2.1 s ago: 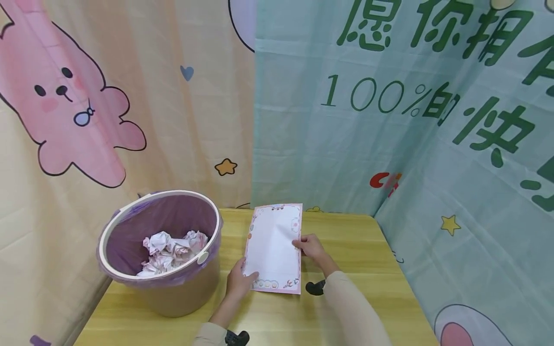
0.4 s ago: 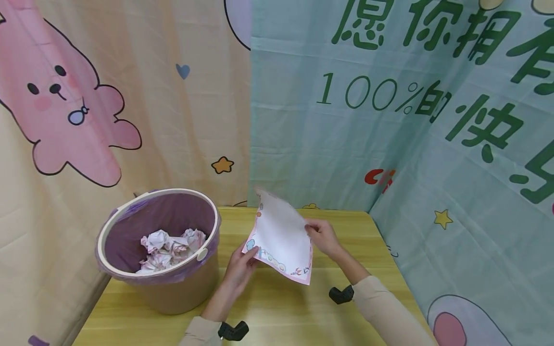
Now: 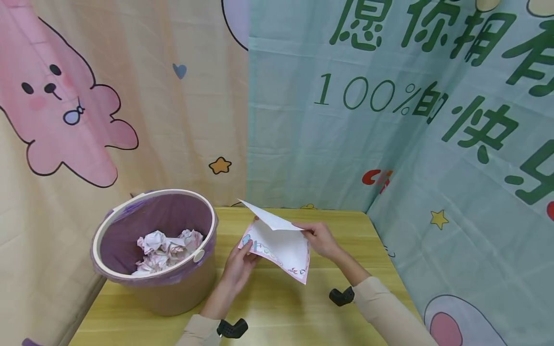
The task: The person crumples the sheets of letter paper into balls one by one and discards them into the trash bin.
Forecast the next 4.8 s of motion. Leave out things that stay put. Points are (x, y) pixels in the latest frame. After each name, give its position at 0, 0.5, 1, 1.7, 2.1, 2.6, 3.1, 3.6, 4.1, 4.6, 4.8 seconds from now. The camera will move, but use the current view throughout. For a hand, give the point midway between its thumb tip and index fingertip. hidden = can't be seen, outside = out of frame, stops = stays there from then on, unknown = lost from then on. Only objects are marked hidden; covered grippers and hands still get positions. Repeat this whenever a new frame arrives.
pink-bordered letter paper: (277, 238) (272, 245) (264, 246) (276, 255) (278, 262) (278, 262) (277, 259) (275, 260) (274, 266) stops
left hand: (251, 237) (251, 234) (251, 243) (264, 248) (259, 248) (257, 244) (263, 245) (262, 246) (268, 253) (276, 256) (277, 256)
right hand: (295, 228) (289, 247) (286, 253) (290, 243) (293, 248) (294, 250) unknown

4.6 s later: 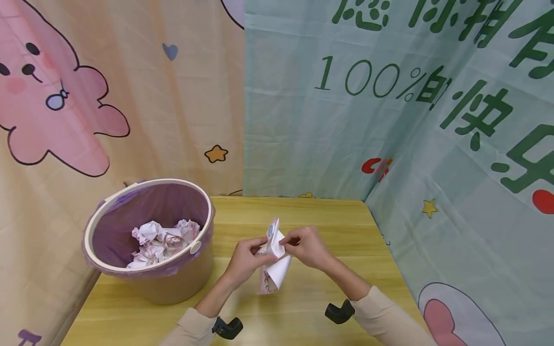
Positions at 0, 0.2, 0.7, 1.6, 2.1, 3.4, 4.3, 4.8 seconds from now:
pink-bordered letter paper: (274, 256) (275, 258) (273, 250) (271, 249) (268, 247) (270, 266) (267, 240) (269, 240)
left hand: (274, 248) (275, 249) (274, 255) (270, 249) (269, 247) (271, 255) (261, 245) (262, 243)

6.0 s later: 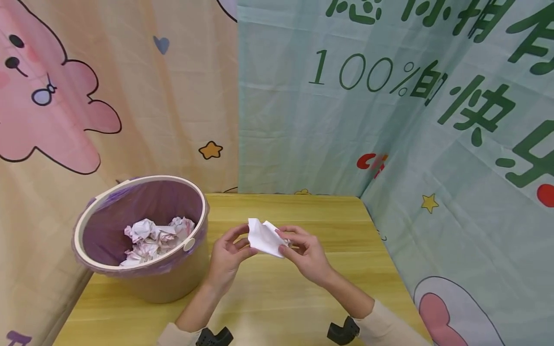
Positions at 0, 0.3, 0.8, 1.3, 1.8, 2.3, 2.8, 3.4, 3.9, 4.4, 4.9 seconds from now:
pink-bordered letter paper: (267, 238) (267, 236) (265, 235) (262, 238) (260, 244) (263, 248) (260, 238) (265, 244) (267, 257) (260, 239) (264, 234)
left hand: (254, 238) (252, 236) (253, 236) (253, 239) (254, 247) (255, 248) (249, 235) (256, 242) (264, 255) (258, 235) (252, 233)
right hand: (275, 242) (277, 241) (277, 243) (272, 247) (270, 256) (266, 252) (268, 244) (272, 252) (272, 273) (265, 257) (271, 248)

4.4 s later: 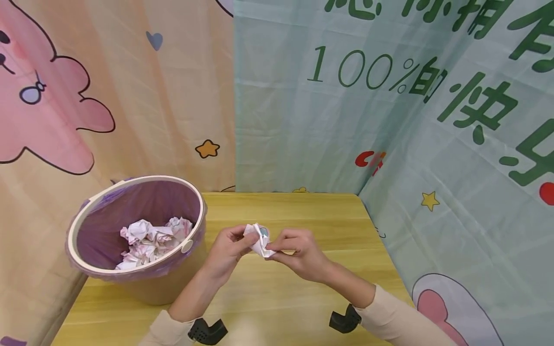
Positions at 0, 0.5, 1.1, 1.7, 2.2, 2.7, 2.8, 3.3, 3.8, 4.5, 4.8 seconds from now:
pink-bordered letter paper: (260, 240) (264, 236) (264, 246) (266, 253) (266, 259) (273, 256) (273, 252) (273, 251) (274, 249) (268, 246) (267, 249)
left hand: (258, 236) (251, 234) (258, 242) (264, 250) (255, 255) (265, 248) (267, 251) (268, 256) (272, 256) (268, 247) (265, 252)
right hand: (264, 259) (271, 249) (264, 261) (268, 271) (265, 259) (268, 260) (269, 258) (270, 256) (275, 253) (266, 252) (266, 254)

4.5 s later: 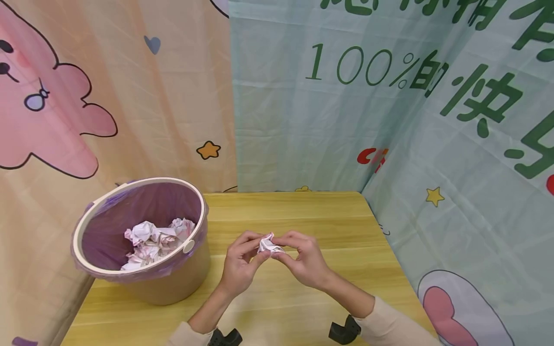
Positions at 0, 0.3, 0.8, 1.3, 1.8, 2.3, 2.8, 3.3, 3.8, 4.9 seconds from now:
pink-bordered letter paper: (269, 245) (268, 248) (268, 244) (274, 244) (276, 247) (273, 245) (270, 240) (268, 235) (265, 235) (265, 243)
left hand: (269, 246) (267, 251) (266, 248) (261, 247) (266, 251) (267, 249) (257, 240) (259, 235) (263, 239) (261, 241)
right hand: (267, 251) (267, 253) (271, 248) (279, 245) (278, 246) (276, 245) (266, 248) (264, 242) (270, 240) (266, 243)

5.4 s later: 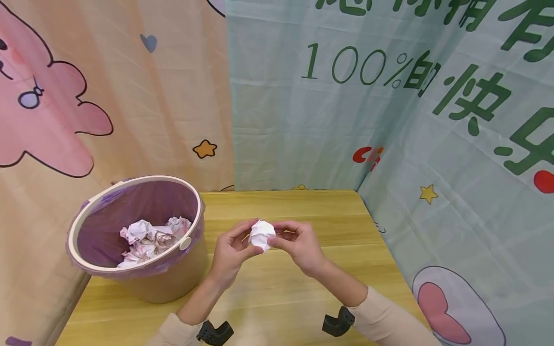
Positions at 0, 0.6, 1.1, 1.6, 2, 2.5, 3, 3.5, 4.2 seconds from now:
pink-bordered letter paper: (262, 235) (262, 238) (275, 234) (282, 223) (277, 207) (262, 195) (245, 191) (221, 189) (196, 187)
left hand: (259, 235) (259, 234) (270, 231) (278, 217) (266, 201) (222, 185) (169, 185) (137, 193) (85, 223)
right hand: (266, 234) (265, 236) (276, 234) (285, 224) (281, 208) (266, 196) (249, 191) (225, 189) (197, 186)

